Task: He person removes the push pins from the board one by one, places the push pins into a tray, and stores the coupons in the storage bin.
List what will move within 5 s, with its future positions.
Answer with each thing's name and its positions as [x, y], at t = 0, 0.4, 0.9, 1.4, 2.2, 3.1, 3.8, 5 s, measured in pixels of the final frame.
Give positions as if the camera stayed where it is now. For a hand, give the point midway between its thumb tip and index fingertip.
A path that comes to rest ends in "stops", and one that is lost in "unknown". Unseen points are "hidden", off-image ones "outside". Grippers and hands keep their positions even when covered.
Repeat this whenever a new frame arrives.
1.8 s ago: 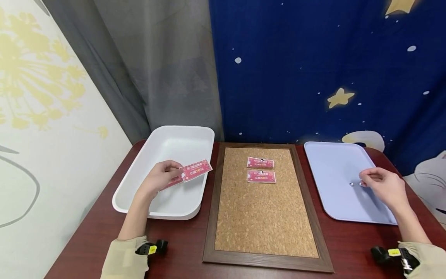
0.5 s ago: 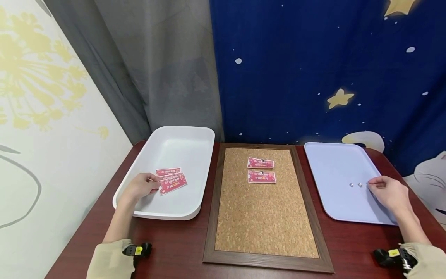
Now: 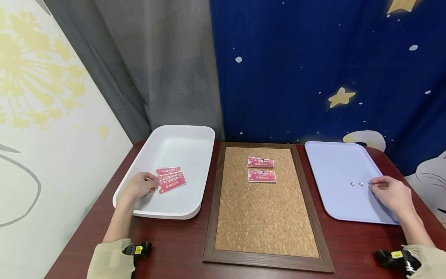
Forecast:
left hand: [152, 183] [151, 178] [160, 171] [180, 169] [216, 168] [240, 170] [243, 171] [246, 174]
right hand: [371, 186] [373, 184] [366, 175] [350, 166] [313, 157] [276, 160] [261, 171] [260, 171]

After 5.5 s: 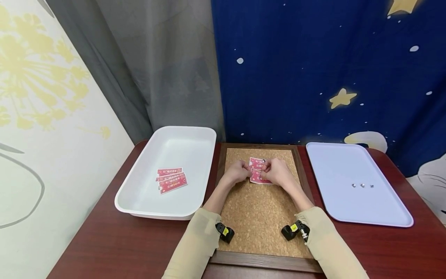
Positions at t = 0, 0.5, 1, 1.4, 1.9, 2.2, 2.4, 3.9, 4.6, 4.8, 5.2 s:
pink coupon: [261, 177] [263, 177] [262, 176] [258, 173] [247, 168] [235, 164] [227, 164] [180, 179] stops
silver push pin: [262, 174] [263, 172] [265, 170] [272, 165] hidden hidden hidden hidden hidden hidden hidden
left hand: [247, 174] [246, 175] [246, 174] [241, 171] [230, 165] [216, 163] [208, 164] [162, 180] [159, 183] [159, 183] [156, 182]
right hand: [261, 173] [261, 173] [264, 172] [269, 167] [286, 165] [299, 164] [306, 164] [369, 183] [369, 189] stops

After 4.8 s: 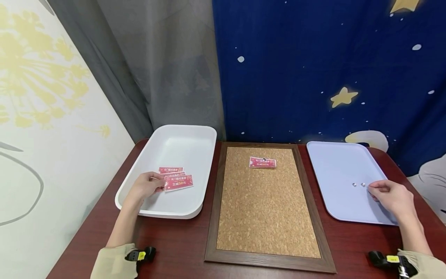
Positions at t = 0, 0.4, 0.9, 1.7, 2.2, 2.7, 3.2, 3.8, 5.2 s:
left hand: [159, 182] [156, 181] [158, 177] [184, 168] [207, 165] [228, 163] [241, 167] [243, 163] [248, 162]
right hand: [370, 189] [370, 188] [369, 181] [351, 173] [326, 166] [300, 163] [281, 163] [268, 161] [261, 160]

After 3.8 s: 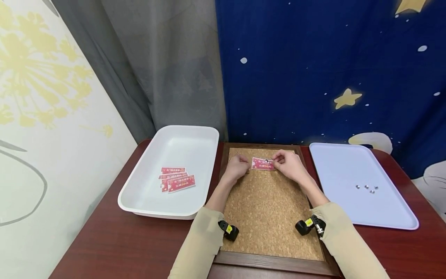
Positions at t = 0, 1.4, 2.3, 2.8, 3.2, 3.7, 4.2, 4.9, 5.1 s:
pink coupon: [264, 164] [263, 164] [262, 164] [264, 165] [265, 168] [266, 164] [253, 162] [216, 166] [207, 168]
left hand: [245, 164] [250, 163] [250, 164] [249, 166] [249, 168] [249, 164] [234, 163] [197, 168] [188, 170]
right hand: [270, 162] [263, 161] [262, 162] [265, 163] [271, 164] [281, 163] [297, 164] [331, 168] [340, 171]

